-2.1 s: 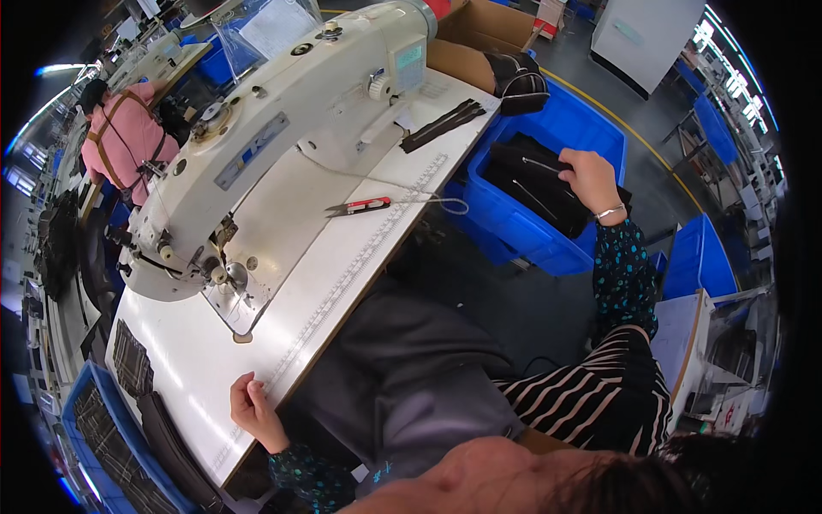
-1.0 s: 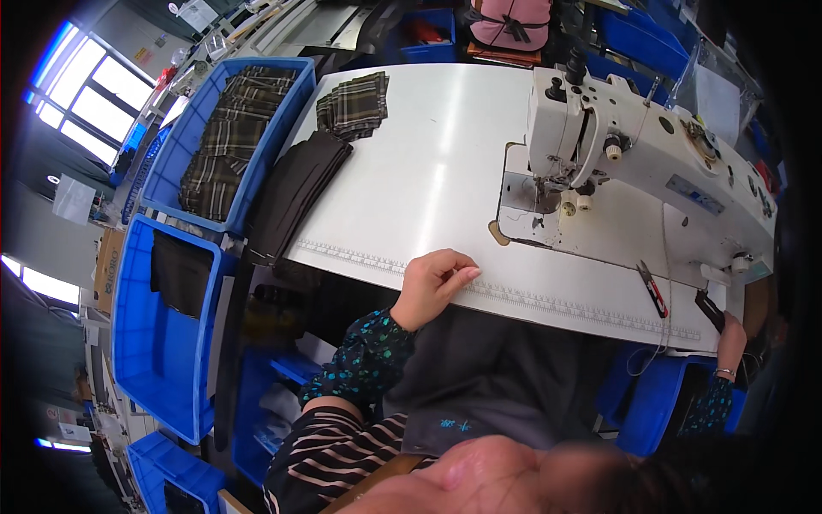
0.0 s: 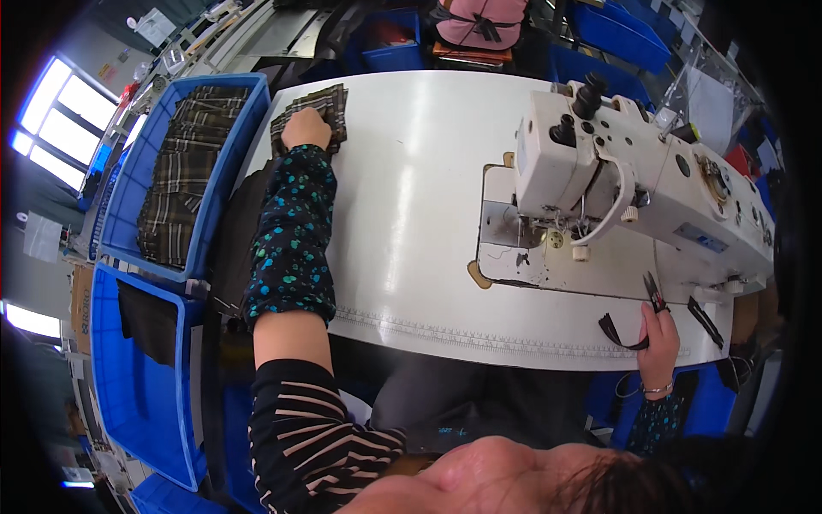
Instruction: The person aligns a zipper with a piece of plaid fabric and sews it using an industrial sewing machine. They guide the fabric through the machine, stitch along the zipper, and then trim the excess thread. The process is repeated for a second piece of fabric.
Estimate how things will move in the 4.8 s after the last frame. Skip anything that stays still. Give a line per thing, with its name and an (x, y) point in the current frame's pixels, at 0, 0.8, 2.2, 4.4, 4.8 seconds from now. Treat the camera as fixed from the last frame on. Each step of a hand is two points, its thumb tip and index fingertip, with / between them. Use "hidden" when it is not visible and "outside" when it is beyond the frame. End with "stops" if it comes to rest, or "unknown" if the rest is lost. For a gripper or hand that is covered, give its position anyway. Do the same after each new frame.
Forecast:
dark brown zipper with metal teeth: (622, 342) (561, 382) (535, 308) (541, 345) (515, 291)
plaid fabric piece: (315, 116) (528, 322) (515, 303) (527, 288) (534, 291)
left hand: (319, 123)/(311, 123) (501, 342)/(505, 334) (496, 282)/(515, 256) (501, 304)/(509, 255) (496, 306)/(514, 256)
right hand: (644, 322)/(646, 306) (550, 358)/(555, 331) (528, 292)/(527, 260) (532, 334)/(552, 317) (533, 291)/(524, 268)

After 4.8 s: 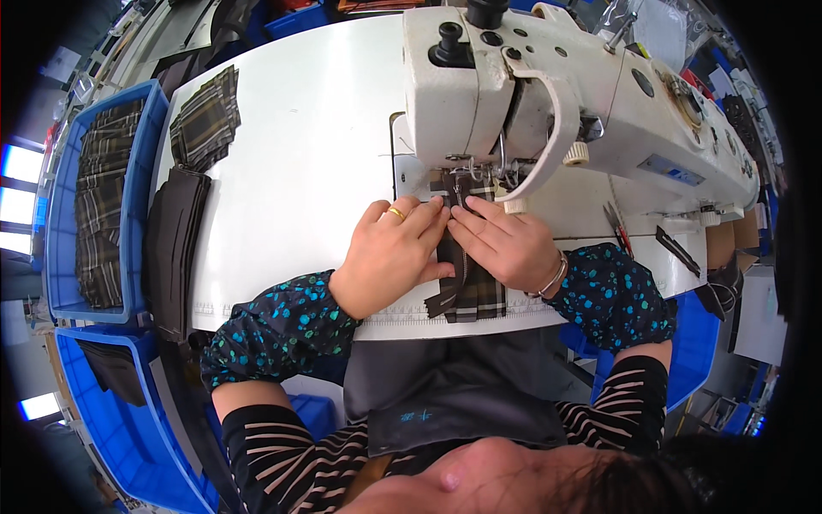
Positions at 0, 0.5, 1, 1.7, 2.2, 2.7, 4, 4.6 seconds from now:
left hand: (437, 269)/(445, 211) (434, 274)/(440, 209) (441, 269)/(438, 211) (457, 280)/(440, 213) (460, 272)/(439, 203) (462, 273)/(443, 202) (443, 297)/(458, 268) (453, 319)/(461, 277)
right hand: (475, 247)/(459, 224) (464, 254)/(443, 233) (463, 246)/(447, 207) (459, 260)/(455, 200) (455, 260)/(452, 190) (458, 262)/(457, 191) (461, 348)/(460, 314) (469, 359)/(474, 327)

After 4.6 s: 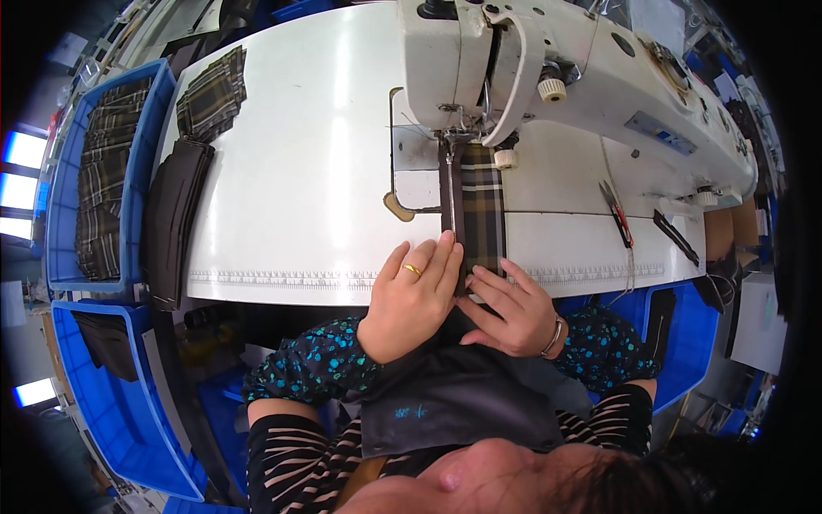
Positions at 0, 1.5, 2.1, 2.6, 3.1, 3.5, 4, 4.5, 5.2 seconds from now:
dark brown zipper with metal teeth: (451, 216) (454, 219) (452, 246) (451, 232) (450, 222) (453, 226) (454, 228) (451, 229) (452, 222)
plaid fabric piece: (480, 216) (480, 224) (483, 246) (485, 245) (485, 235) (487, 237) (487, 239) (487, 240) (489, 231)
dark brown panel with zipper slot: (176, 218) (174, 201) (419, 265) (419, 258) (411, 221) stops
left hand: (448, 291)/(457, 247) (177, 220)/(172, 194) (453, 231)/(459, 176) (436, 199)/(445, 156) (424, 160)/(421, 141) (435, 212)/(440, 172) (433, 214)/(441, 176) (422, 211)/(441, 176) (439, 210)/(443, 173)
right hand: (464, 333)/(470, 299) (461, 241)/(450, 178) (457, 241)/(460, 192) (465, 239)/(462, 197) (465, 242)/(448, 191) (469, 246)/(460, 200) (472, 249)/(475, 212) (473, 249)/(474, 209) (481, 224)/(482, 189)

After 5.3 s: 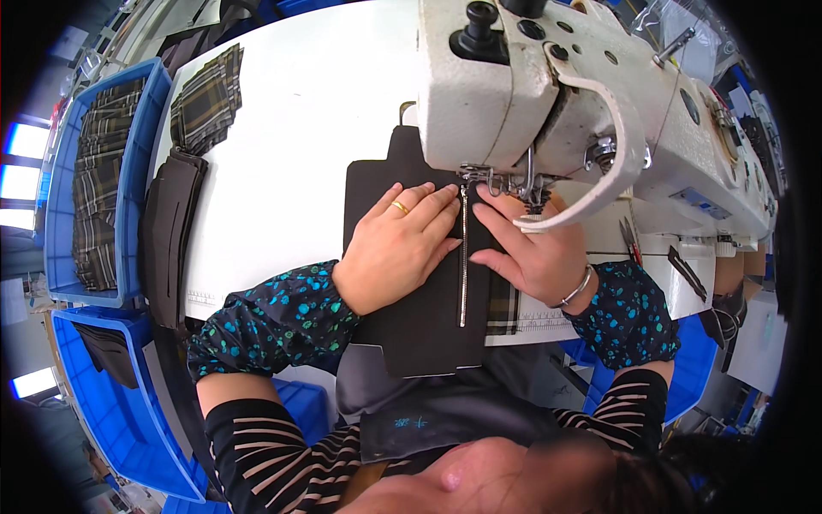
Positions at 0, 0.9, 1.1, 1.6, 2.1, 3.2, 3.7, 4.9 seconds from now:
plaid fabric piece: (501, 275) (505, 274) (504, 273) (503, 255) (503, 254) (504, 258) (504, 259) (505, 269)
left hand: (452, 244)/(455, 203) (455, 239)/(455, 197) (452, 240)/(456, 196) (447, 357)/(454, 308) (425, 326)/(439, 307) (442, 353)/(465, 326) (447, 356)/(463, 327) (454, 276)/(462, 196)
right hand: (482, 261)/(485, 212) (474, 266)/(475, 201) (473, 267)/(475, 207) (510, 307)/(516, 284) (481, 338)/(471, 320) (468, 345)/(495, 350) (481, 354)/(500, 358) (474, 301)/(472, 230)

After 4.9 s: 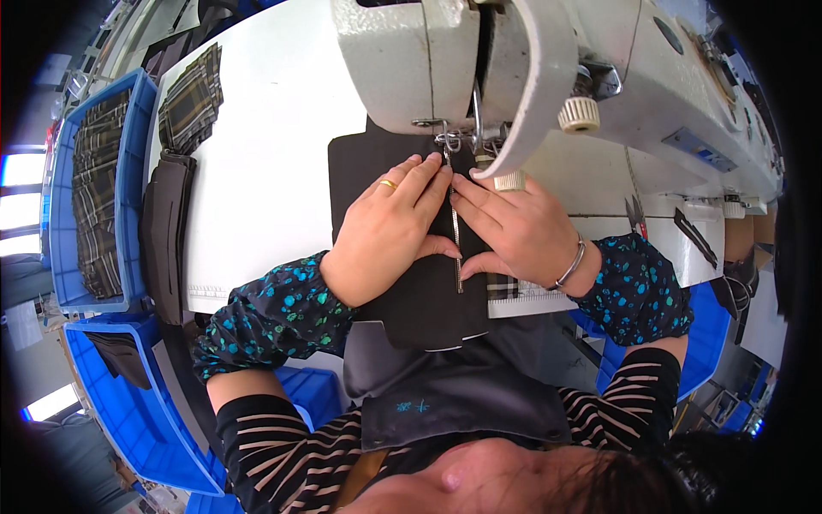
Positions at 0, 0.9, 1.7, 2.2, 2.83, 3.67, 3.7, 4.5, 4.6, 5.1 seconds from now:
dark brown zipper with metal teeth: (455, 222) (457, 222) (469, 217) (469, 216) (471, 215) (465, 211) (463, 211) (452, 211) stops
plaid fabric piece: (498, 238) (501, 239) (504, 217) (506, 214) (507, 214) (501, 209) (501, 209) (495, 222) (496, 224) (495, 213)
left hand: (446, 249)/(446, 165) (451, 249)/(442, 164) (460, 242)/(451, 163) (460, 240)/(451, 163) (464, 238)/(452, 164) (461, 235)/(444, 161) (460, 234)/(445, 160) (449, 239)/(435, 159) stops
right hand: (468, 273)/(459, 199) (463, 237)/(458, 162) unknown

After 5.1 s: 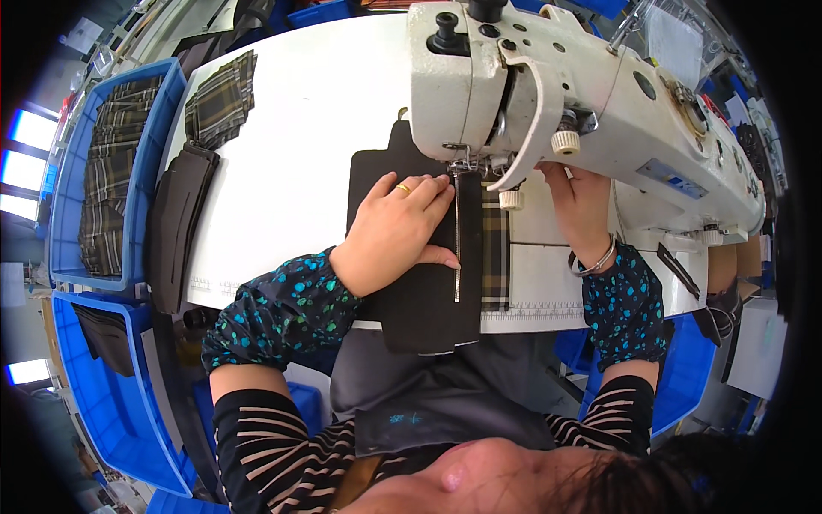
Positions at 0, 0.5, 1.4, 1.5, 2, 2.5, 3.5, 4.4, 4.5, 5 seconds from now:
dark brown zipper with metal teeth: (457, 236) (457, 240) (455, 228) (454, 229) (453, 228) (451, 208) (454, 182) stops
plaid fabric piece: (495, 242) (495, 252) (493, 257) (493, 257) (491, 260) hidden hidden hidden hidden hidden
dark brown panel with zipper slot: (416, 236) (416, 242) (415, 230) (415, 230) (414, 229) (412, 210) (417, 184) (416, 175) (416, 173) (414, 163)
left hand: (452, 261)/(448, 188) (447, 266)/(451, 200) (443, 253)/(450, 190) (444, 253)/(450, 190) (442, 269)/(444, 202) (439, 274)/(445, 210) (434, 238)/(439, 199) (439, 251)/(446, 210) (441, 258)/(448, 217) (445, 234)/(450, 193)
right hand: (533, 157)/(529, 151) (472, 252)/(472, 205) (463, 257)/(466, 208) (463, 256)/(466, 207) (466, 261)/(469, 203) (465, 284)/(461, 218) (461, 274)/(462, 220) (461, 266)/(465, 219) (461, 270)/(464, 221) (461, 248)/(465, 206)

